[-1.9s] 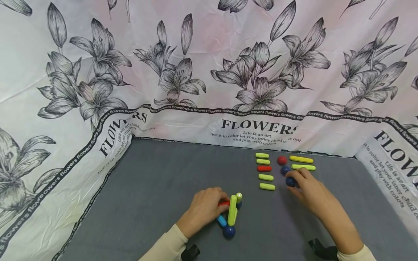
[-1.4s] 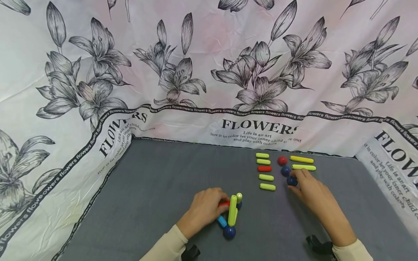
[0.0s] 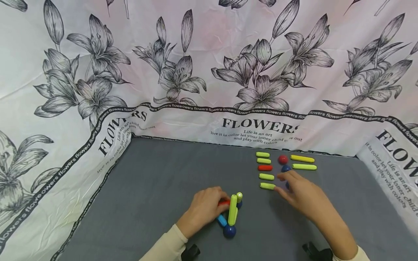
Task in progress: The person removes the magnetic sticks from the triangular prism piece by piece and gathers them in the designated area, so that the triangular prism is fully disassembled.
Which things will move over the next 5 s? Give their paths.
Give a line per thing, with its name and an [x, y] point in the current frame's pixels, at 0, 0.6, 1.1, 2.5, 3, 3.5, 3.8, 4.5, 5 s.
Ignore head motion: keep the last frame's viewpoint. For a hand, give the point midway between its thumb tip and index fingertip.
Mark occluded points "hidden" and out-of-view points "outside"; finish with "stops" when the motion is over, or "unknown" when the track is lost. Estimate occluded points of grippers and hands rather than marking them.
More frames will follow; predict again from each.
short lime-green magnetic stick: [239, 197] [239, 197] [239, 197] [263, 192] [272, 194] stops
right hand: [277, 183] [241, 199] [239, 199] [261, 193] [276, 198] [275, 198] [274, 198] [274, 198] [263, 199]

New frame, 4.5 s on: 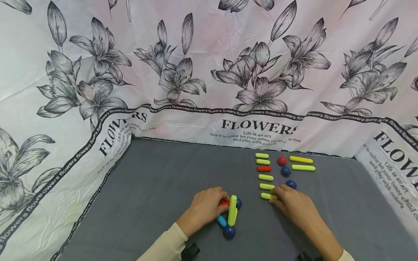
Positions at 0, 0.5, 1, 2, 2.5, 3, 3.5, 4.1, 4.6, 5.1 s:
long lime-green magnetic stick: [233, 210] [233, 210] [231, 207] [251, 215] [249, 216] [249, 215] [277, 197] [307, 188] [315, 181] [310, 178]
dark blue magnetic ball: [229, 232] [229, 232] [233, 228] [241, 220] [240, 220] [241, 219] [241, 220] [242, 219] [243, 218] [243, 215]
short light-blue magnetic stick: [221, 221] [221, 221] [227, 221] [229, 223] [229, 223] [228, 223] [228, 223] [230, 223] stops
short lime-green magnetic stick: [236, 215] [236, 215] [235, 206] [232, 209] stops
dark blue magnetic ball: [238, 203] [238, 203] [231, 196] [222, 199] [222, 200] [220, 199] stops
short red magnetic stick: [224, 204] [224, 204] [222, 206] [218, 212] [218, 213] [218, 213] [218, 213] [218, 213] [219, 214] [220, 218]
right hand: [273, 198] [262, 200] [238, 216] [246, 219] [245, 220] [252, 218] [282, 203] [316, 191] [323, 183] [317, 177]

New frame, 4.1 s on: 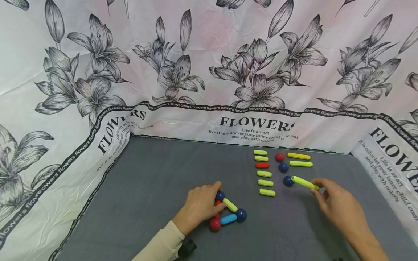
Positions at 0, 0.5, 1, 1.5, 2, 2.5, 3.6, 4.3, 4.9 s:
long lime-green magnetic stick: [305, 183] [312, 176] [307, 174] stops
dark blue magnetic ball: [241, 215] [241, 213] [242, 211] [242, 209] stops
short light-blue magnetic stick: [229, 219] [230, 219] [232, 219] [233, 218] stops
short red magnetic stick: [217, 210] [218, 211] [219, 214] [220, 214] [223, 215] stops
red magnetic ball: [215, 224] [217, 226] [219, 228] [221, 228] [227, 229] [228, 228] stops
right hand: [313, 187] [320, 179] [315, 173] [312, 173] [311, 173] [310, 173] [245, 206] [243, 208] [242, 208]

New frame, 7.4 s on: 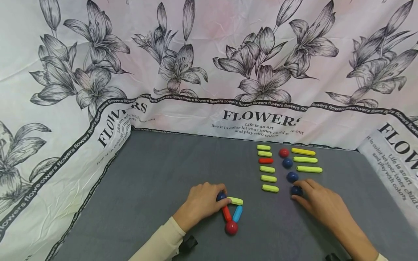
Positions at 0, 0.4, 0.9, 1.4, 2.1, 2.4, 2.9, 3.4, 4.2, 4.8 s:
short light-blue magnetic stick: [238, 213] [238, 213] [238, 213] [236, 218] [245, 221] [248, 219] [253, 215] [266, 203] [270, 197] [270, 197]
short lime-green magnetic stick: [236, 201] [236, 201] [236, 201] [235, 201] [227, 198] [222, 200] [221, 201] [221, 201] [221, 201] [226, 203]
dark blue magnetic ball: [221, 196] [222, 197] [221, 196] [221, 197] [215, 199] [211, 205] [211, 210] [212, 210] [212, 210] [213, 205]
red magnetic ball: [231, 228] [231, 228] [231, 228] [231, 227] [234, 224] [237, 222] [239, 221] [239, 220] [240, 220] [237, 228]
left hand: [231, 197] [231, 197] [230, 196] [230, 198] [223, 199] [219, 205] [219, 210] [219, 210] [219, 210] [222, 207]
right hand: [295, 191] [294, 191] [284, 192] [242, 219] [243, 222] [245, 221] [252, 215] [267, 204] [273, 199] [273, 199]

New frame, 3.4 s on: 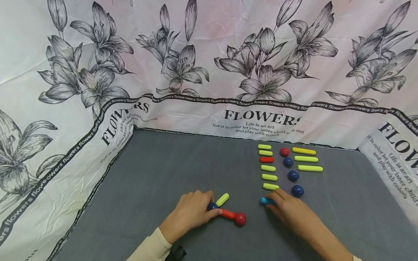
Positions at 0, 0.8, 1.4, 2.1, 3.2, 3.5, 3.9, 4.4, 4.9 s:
short light-blue magnetic stick: [267, 201] [271, 196] [271, 195] hidden [273, 195] stops
short lime-green magnetic stick: [222, 199] [222, 199] [227, 201] [235, 203] [242, 208] [244, 209] [245, 208] [246, 209] [251, 215]
dark blue magnetic ball: [213, 207] [213, 207] [214, 203] [223, 202] [229, 202] [231, 206] [232, 206] [233, 206] [237, 210]
red magnetic ball: [240, 218] [241, 218] [238, 226] [234, 230] hidden hidden hidden hidden hidden
left hand: [220, 208] [220, 208] [224, 205] [232, 203] [233, 203] [235, 205] [236, 206] stops
right hand: [268, 203] [274, 197] [274, 197] [258, 199] [245, 209] [247, 210] [248, 210] [249, 211] [254, 216]

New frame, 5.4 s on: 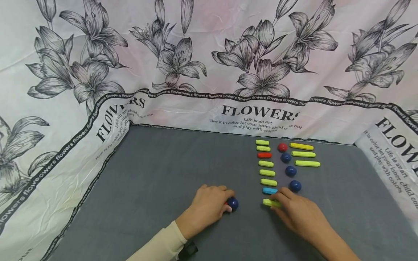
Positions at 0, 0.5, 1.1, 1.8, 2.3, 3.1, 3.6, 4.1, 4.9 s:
dark blue magnetic ball: [233, 204] [233, 205] [233, 203] [234, 204] [238, 205] [241, 205] [237, 205] [259, 202] [295, 197]
left hand: [237, 203] [232, 204] [221, 205] [222, 205] [225, 206] [229, 207] stops
right hand: [273, 205] [277, 203] [275, 204] [269, 205] [244, 207] [240, 206] [240, 205] [244, 202] [293, 195]

